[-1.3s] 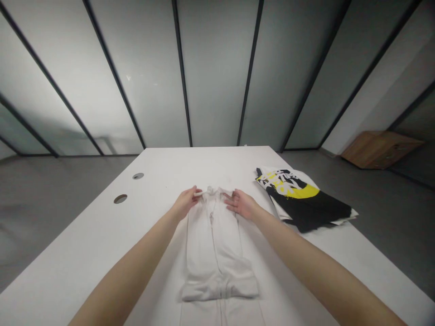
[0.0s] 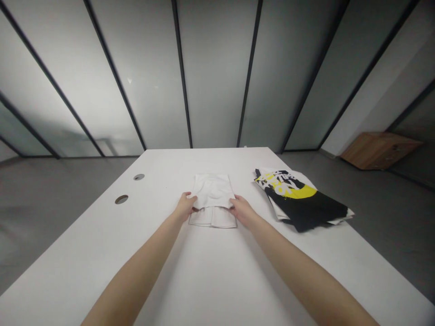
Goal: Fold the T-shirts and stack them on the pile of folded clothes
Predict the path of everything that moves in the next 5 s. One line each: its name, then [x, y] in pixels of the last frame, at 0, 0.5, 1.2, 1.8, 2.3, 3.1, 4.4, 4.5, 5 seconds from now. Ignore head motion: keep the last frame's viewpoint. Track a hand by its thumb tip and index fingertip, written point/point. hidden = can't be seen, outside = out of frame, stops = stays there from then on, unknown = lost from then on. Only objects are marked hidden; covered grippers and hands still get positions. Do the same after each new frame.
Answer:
white T-shirt: [213, 200] [213, 205] [213, 207] [214, 208] [214, 207] [214, 210] [214, 220] [213, 219] [215, 250]
left hand: [199, 196]/[191, 193] [195, 211]/[189, 206] [195, 216]/[193, 214] [192, 217]/[194, 217] [199, 217]/[195, 211] [198, 228]/[197, 226] [208, 229]/[207, 234] [211, 230]/[214, 224] [212, 231]/[217, 226]
right hand: [227, 201]/[229, 194] [232, 219]/[235, 211] [234, 223]/[231, 221] [239, 222]/[234, 212] [228, 222]/[227, 213] [232, 224]/[231, 219] [222, 231]/[225, 239] [220, 231]/[215, 228] [217, 234]/[214, 233]

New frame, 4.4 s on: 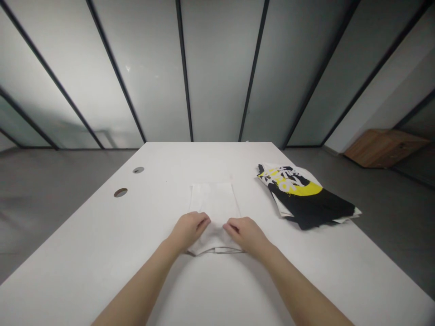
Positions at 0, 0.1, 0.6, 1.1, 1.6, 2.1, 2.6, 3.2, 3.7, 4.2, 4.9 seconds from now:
white T-shirt: [215, 216] [214, 214] [216, 245] [218, 259] [219, 262] [220, 259] [219, 257] [219, 256] [219, 253] [217, 247] [217, 234]
left hand: [209, 224]/[208, 230] [212, 225]/[215, 219] [213, 227]/[218, 221] [213, 223]/[211, 223] [212, 222]/[210, 207] [198, 209]/[197, 206] [196, 201]/[192, 199] [201, 204]/[198, 208] [200, 205]/[200, 206] [197, 215]/[196, 206] [214, 229]/[216, 212]
right hand: [224, 227]/[226, 235] [221, 227]/[216, 224] [219, 229]/[215, 228] [223, 223]/[222, 222] [220, 222]/[220, 209] [235, 212]/[236, 206] [238, 202]/[243, 200] [235, 207]/[234, 212] [238, 208]/[235, 201] [235, 218]/[232, 208] [218, 233]/[215, 214]

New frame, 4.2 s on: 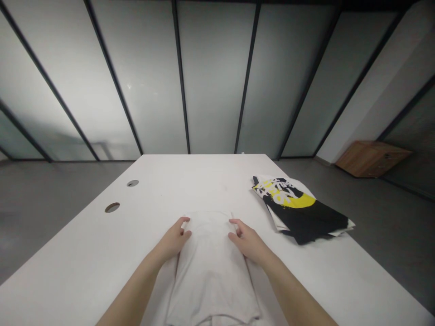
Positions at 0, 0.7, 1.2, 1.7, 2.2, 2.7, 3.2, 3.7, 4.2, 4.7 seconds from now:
white T-shirt: [212, 267] [212, 252] [213, 252] [211, 242] [212, 242] [214, 243] [213, 252] [212, 257] [213, 271] [215, 282]
left hand: [192, 232]/[190, 221] [209, 246]/[211, 227] [207, 243]/[205, 227] [205, 238]/[207, 223] [212, 264]/[213, 232] [211, 280]/[214, 233] [210, 245]/[210, 245] [207, 246]/[211, 229] [208, 241]/[211, 226] [206, 235]/[207, 218]
right hand: [231, 234]/[228, 223] [214, 251]/[210, 229] [217, 245]/[216, 227] [215, 242]/[212, 225] [211, 268]/[211, 230] [223, 286]/[217, 231] [216, 250]/[212, 249] [215, 248]/[213, 229] [215, 243]/[210, 228] [218, 238]/[218, 220]

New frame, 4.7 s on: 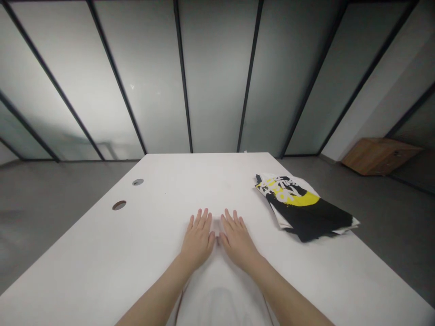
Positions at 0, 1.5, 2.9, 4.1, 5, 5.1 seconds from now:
white T-shirt: [219, 276] [218, 280] [211, 250] [273, 177] [308, 200] [308, 200]
left hand: [210, 232]/[211, 215] [207, 225]/[207, 231] [207, 237]/[204, 219] [197, 223]/[199, 214] [194, 225]/[189, 214] [194, 225]/[190, 213]
right hand: [222, 234]/[221, 217] [223, 241]/[221, 231] [226, 226]/[219, 228] [296, 177]/[284, 169] [314, 212]/[348, 212] [292, 211]/[319, 201]

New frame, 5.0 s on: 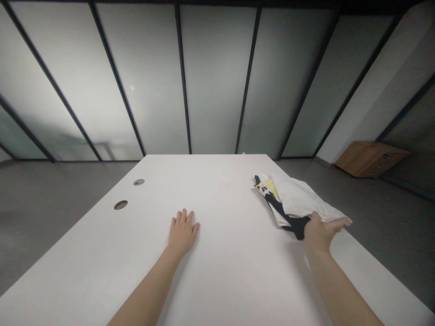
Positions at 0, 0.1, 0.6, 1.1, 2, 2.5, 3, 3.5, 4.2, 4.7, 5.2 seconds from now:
white T-shirt: [304, 199] [304, 199] [307, 201] [307, 201] [307, 201] [307, 201] [307, 201] [307, 201] [307, 201] [305, 198] [268, 243]
left hand: [196, 224]/[191, 214] [196, 224]/[191, 213] [202, 222]/[198, 207] [205, 227]/[199, 211] unknown
right hand: [309, 211]/[341, 210] [290, 209]/[315, 200] [220, 225]/[221, 211] unknown

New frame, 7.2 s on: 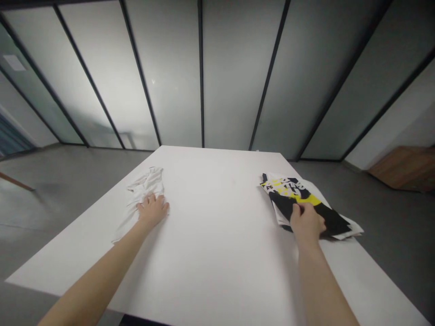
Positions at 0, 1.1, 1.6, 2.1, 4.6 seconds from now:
white T-shirt: [139, 201] [151, 207] stops
black T-shirt with yellow and white print: [302, 203] [277, 245] [256, 248] [156, 194] [153, 216]
off-white T-shirt: [317, 193] [317, 193] [317, 193] [308, 205] [172, 185]
left hand: [166, 204]/[164, 197] [229, 225]/[222, 204] unknown
right hand: [293, 203]/[292, 203] [235, 215]/[228, 212] [257, 205]/[246, 203] [286, 218]/[293, 217] [290, 215]/[290, 213]

